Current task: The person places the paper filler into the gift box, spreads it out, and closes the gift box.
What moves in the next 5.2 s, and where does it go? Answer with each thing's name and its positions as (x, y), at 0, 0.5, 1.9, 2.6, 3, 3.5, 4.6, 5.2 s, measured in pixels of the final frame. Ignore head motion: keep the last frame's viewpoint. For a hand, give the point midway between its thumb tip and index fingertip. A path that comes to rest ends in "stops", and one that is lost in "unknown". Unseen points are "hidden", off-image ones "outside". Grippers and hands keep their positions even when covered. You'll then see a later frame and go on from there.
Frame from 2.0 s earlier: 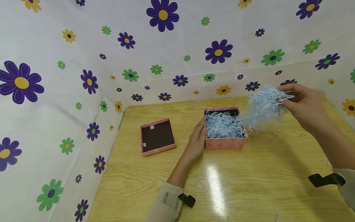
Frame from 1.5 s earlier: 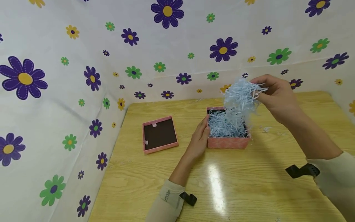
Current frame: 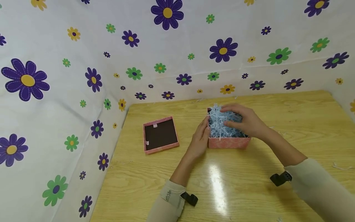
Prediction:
right hand: (222, 118) (215, 127) (244, 125) (243, 116) (226, 113) (214, 123) (242, 124) (244, 137)

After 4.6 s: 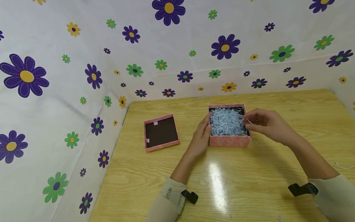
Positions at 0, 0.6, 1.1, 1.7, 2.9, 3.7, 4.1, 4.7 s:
right hand: (243, 123) (246, 135) (246, 132) (228, 117) (220, 125) (219, 117) (187, 134) (177, 137)

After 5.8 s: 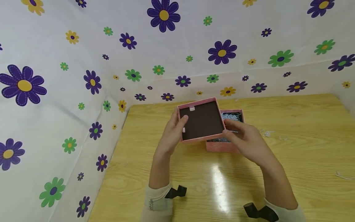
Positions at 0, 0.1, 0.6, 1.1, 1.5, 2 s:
pink gift box lid with ribbon: (201, 120) (208, 119) (227, 118) (230, 113) (226, 118) hidden
left hand: (183, 110) (189, 109) (202, 104) (198, 104) (203, 108) unknown
right hand: (223, 125) (231, 123) (250, 116) (255, 114) (244, 118) unknown

